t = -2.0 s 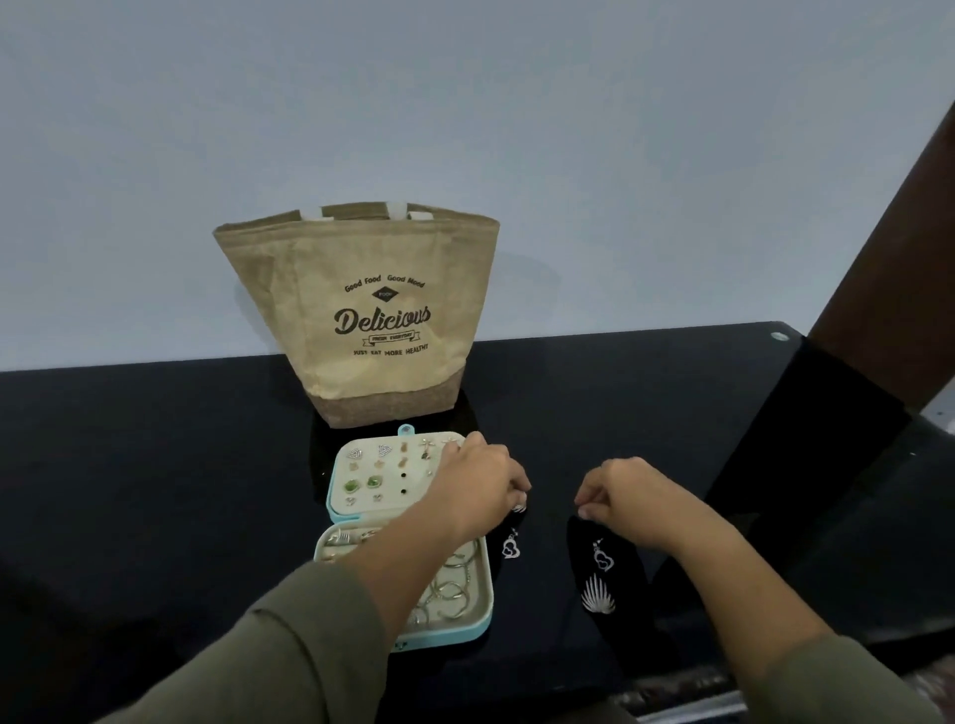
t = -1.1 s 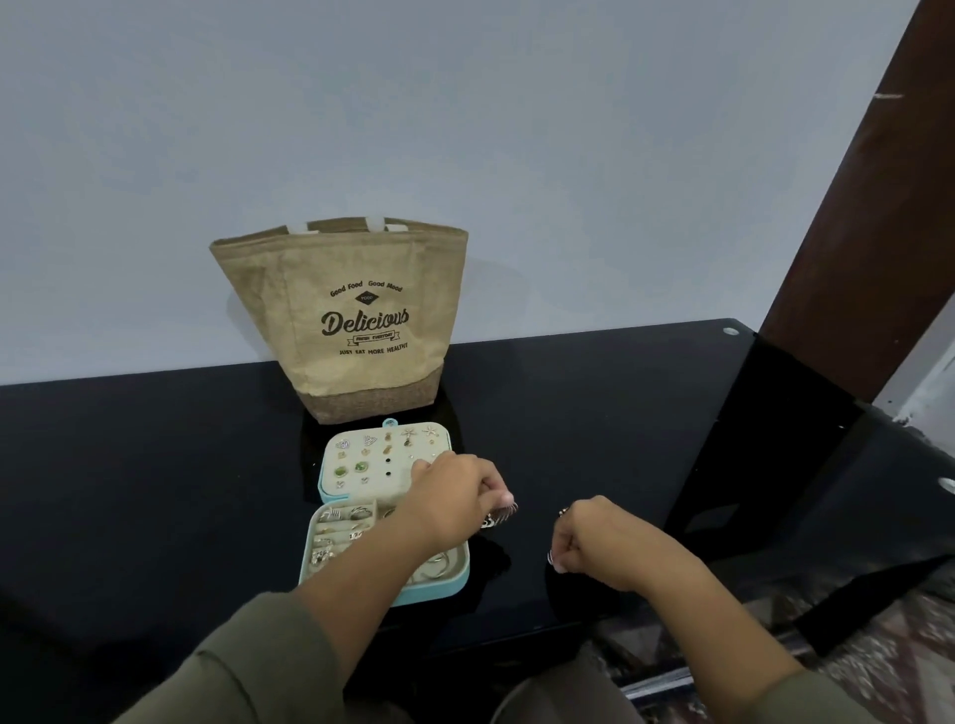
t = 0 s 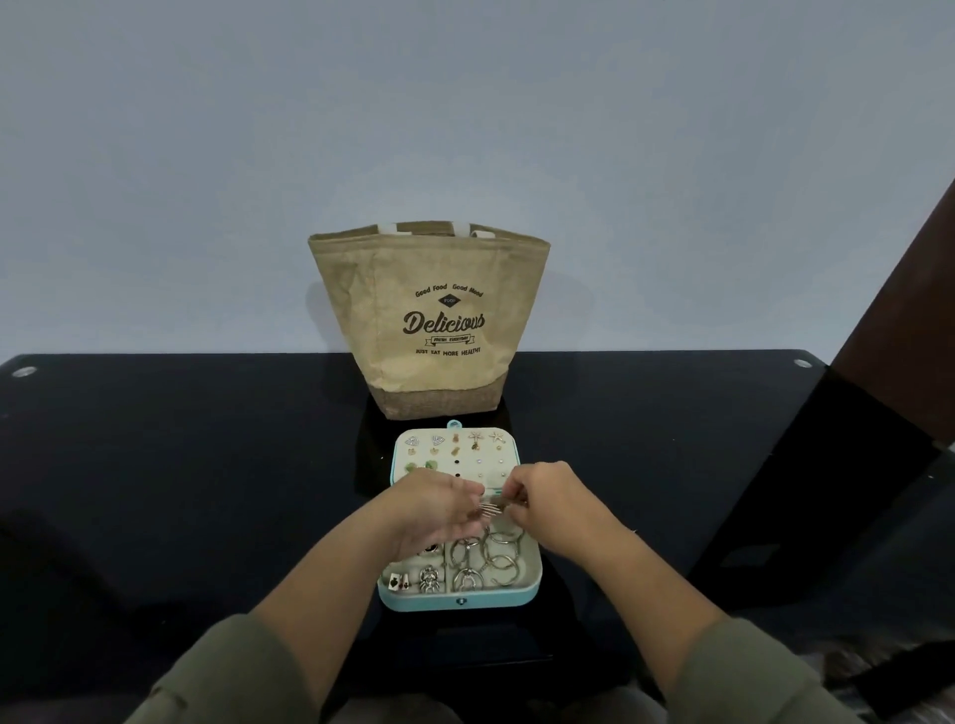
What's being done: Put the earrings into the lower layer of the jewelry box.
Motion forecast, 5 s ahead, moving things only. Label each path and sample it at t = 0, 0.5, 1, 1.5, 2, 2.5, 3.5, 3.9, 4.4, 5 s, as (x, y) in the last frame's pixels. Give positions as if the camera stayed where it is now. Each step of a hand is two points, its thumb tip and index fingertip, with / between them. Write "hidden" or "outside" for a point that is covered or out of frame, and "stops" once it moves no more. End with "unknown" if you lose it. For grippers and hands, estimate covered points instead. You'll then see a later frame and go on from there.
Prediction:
turquoise jewelry box: (458, 522) (458, 522) (458, 522) (458, 522) (458, 522) (458, 522) (458, 522) (458, 522) (475, 516) (478, 516)
silver fan-shaped earring: (486, 511) (487, 531) (481, 528) (498, 518) stops
silver fan-shaped earring: (498, 505) (497, 525) (506, 525) (517, 518) stops
silver heart-shaped earring: (550, 532) (550, 532) (550, 532) (550, 532) (553, 533) (549, 532) (487, 533) hidden hidden hidden
silver heart-shaped earring: (636, 544) (636, 544) (636, 544) (636, 544) (637, 543) (629, 539) (499, 534) hidden hidden hidden
left hand: (474, 502)/(483, 500) (475, 508)/(486, 488) (489, 538)/(486, 506) (507, 489)/(509, 482) (543, 500)/(568, 498) (556, 504)/(553, 507) (483, 516)/(486, 526) (419, 489)/(429, 471) (405, 492)/(408, 482) (400, 441)/(398, 433)
right hand: (510, 503)/(501, 500) (501, 518)/(507, 522) (502, 526)/(495, 496) (559, 481)/(552, 476) (649, 523)/(629, 525) (634, 522)/(635, 530) (497, 519)/(499, 523) (507, 500)/(504, 489) (531, 501)/(519, 488) (512, 430)/(518, 418)

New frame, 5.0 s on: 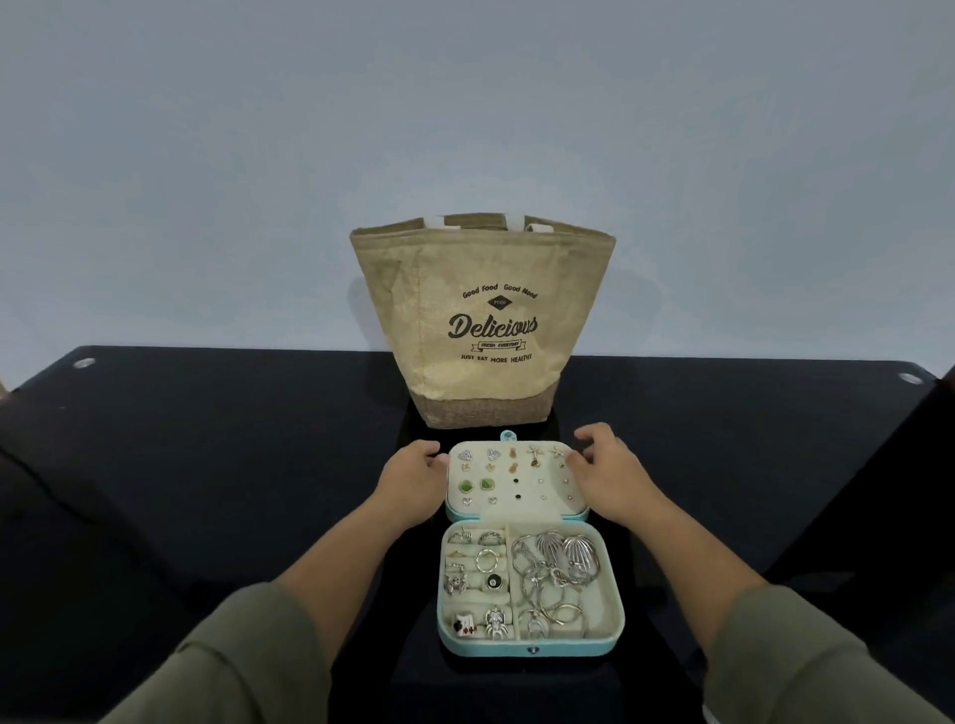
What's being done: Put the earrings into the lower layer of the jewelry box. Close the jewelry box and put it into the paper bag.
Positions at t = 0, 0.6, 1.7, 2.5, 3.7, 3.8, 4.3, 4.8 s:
turquoise jewelry box: (525, 545) (526, 542) (526, 565) (525, 552) (524, 541) stops
left hand: (441, 454)/(440, 445) (458, 448)/(459, 451) (441, 590)/(453, 555) (445, 639)/(460, 608) (453, 657)/(455, 619) (464, 663)/(458, 620) (520, 663)/(462, 623) (518, 657)/(461, 623)
right hand: (566, 449)/(572, 434) (565, 439)/(555, 443) (624, 598)/(600, 559) (599, 667)/(596, 605) (578, 659)/(585, 619) (562, 674)/(583, 623) (537, 670)/(578, 615) (539, 664)/(577, 616)

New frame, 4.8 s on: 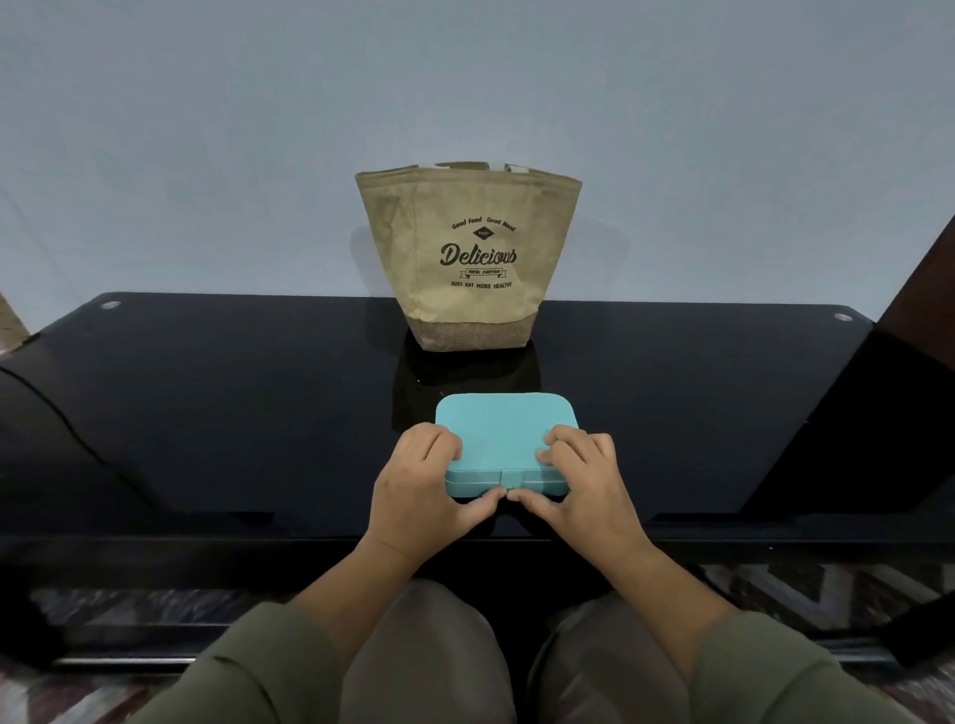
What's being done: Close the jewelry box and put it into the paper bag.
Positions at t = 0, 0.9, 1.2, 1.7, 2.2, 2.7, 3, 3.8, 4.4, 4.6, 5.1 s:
turquoise jewelry box: (506, 443) (508, 463) (508, 463) (508, 463) (508, 463) (508, 463) (508, 463) (513, 448) (514, 443) (517, 446) (510, 434)
tan printed bag: (470, 257) (470, 257) (470, 257) (468, 263) (475, 261) (492, 303) (498, 313) (499, 295) (500, 295) (500, 294) (505, 282)
left hand: (496, 484)/(452, 461) (462, 354)/(457, 342) (457, 293)/(452, 280) (408, 220)/(390, 163) (388, 246)/(390, 232) (409, 395)/(412, 380) (420, 438)/(416, 415) (444, 383)/(446, 388) (440, 390)/(455, 362) (441, 375)/(455, 351) (455, 317)/(461, 315)
right hand: (513, 492)/(544, 461) (522, 350)/(523, 353) (517, 292)/(524, 295) (529, 212)/(530, 151) (566, 246)/(561, 225) (586, 401)/(577, 382) (575, 407)/(558, 403) (565, 403)/(563, 405) (525, 445)/(564, 377) (542, 473)/(553, 386) (549, 446)/(552, 394)

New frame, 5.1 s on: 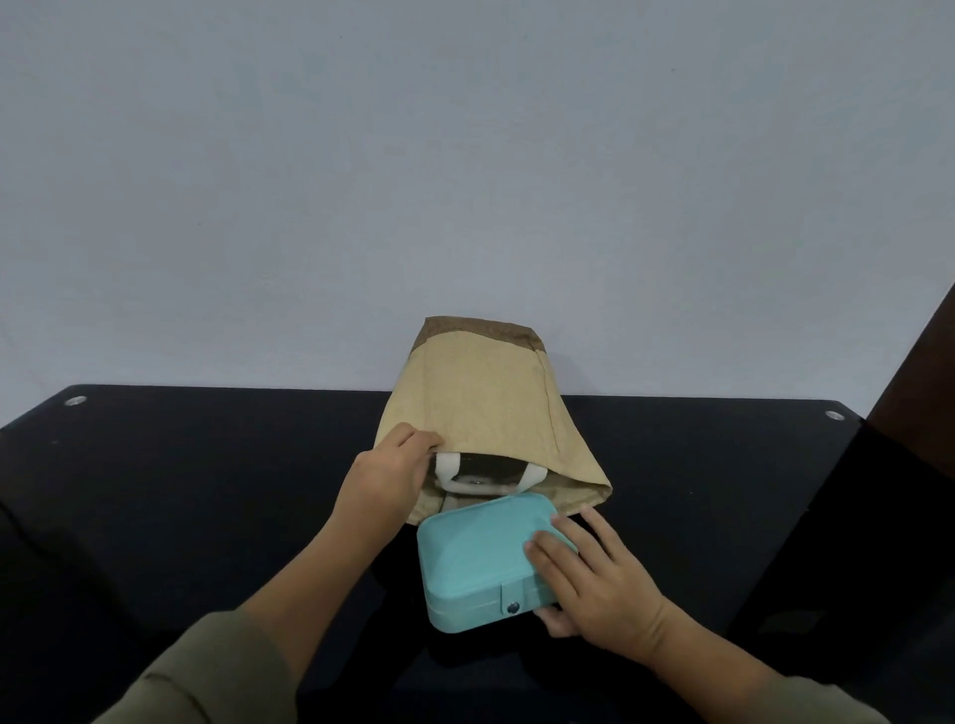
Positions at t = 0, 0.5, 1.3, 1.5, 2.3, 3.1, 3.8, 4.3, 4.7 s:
turquoise jewelry box: (491, 561) (485, 548) (495, 505) (485, 509) (483, 532) (487, 483) (487, 511) (480, 537) (505, 452)
tan printed bag: (482, 413) (484, 402) (486, 407) (497, 417) (483, 437) (477, 412) (475, 418) (472, 440) (496, 396)
left hand: (428, 451)/(435, 443) (425, 437)/(429, 435) (410, 426)/(417, 428) (414, 440)/(420, 445) (382, 475)/(372, 443) (372, 435)/(371, 405) (379, 505)/(394, 468) (382, 517)/(388, 496) (375, 442)/(394, 423)
right hand: (529, 598)/(533, 538) (497, 580)/(477, 556) (495, 553)/(489, 529) (489, 543)/(484, 518) (575, 495)/(577, 467) (603, 450)/(596, 432) (583, 511)/(580, 478) (589, 527)/(574, 484) (631, 444)/(638, 418)

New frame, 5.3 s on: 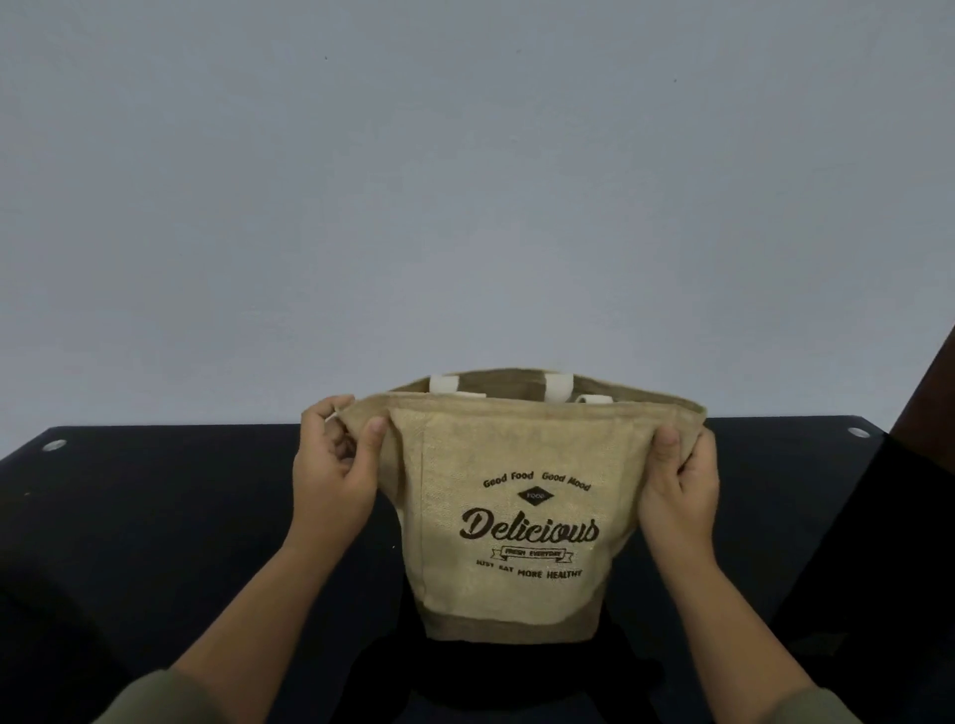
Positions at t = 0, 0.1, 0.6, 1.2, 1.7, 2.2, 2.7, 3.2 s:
tan printed bag: (516, 508) (515, 501) (515, 479) (508, 469) (504, 449) (501, 449) stops
left hand: (379, 423)/(356, 399) (381, 433)/(364, 409) (399, 486)/(407, 481) (395, 478)/(392, 463) (434, 473)/(417, 451) (423, 476)/(402, 451) (470, 544)/(417, 488) (466, 537)/(405, 476)
right hand: (665, 423)/(652, 424) (650, 437)/(639, 432) (616, 482)/(605, 468) (600, 469)/(598, 466) (544, 481)/(598, 431) (554, 479)/(599, 435) (559, 480)/(594, 454) (559, 476)/(593, 448)

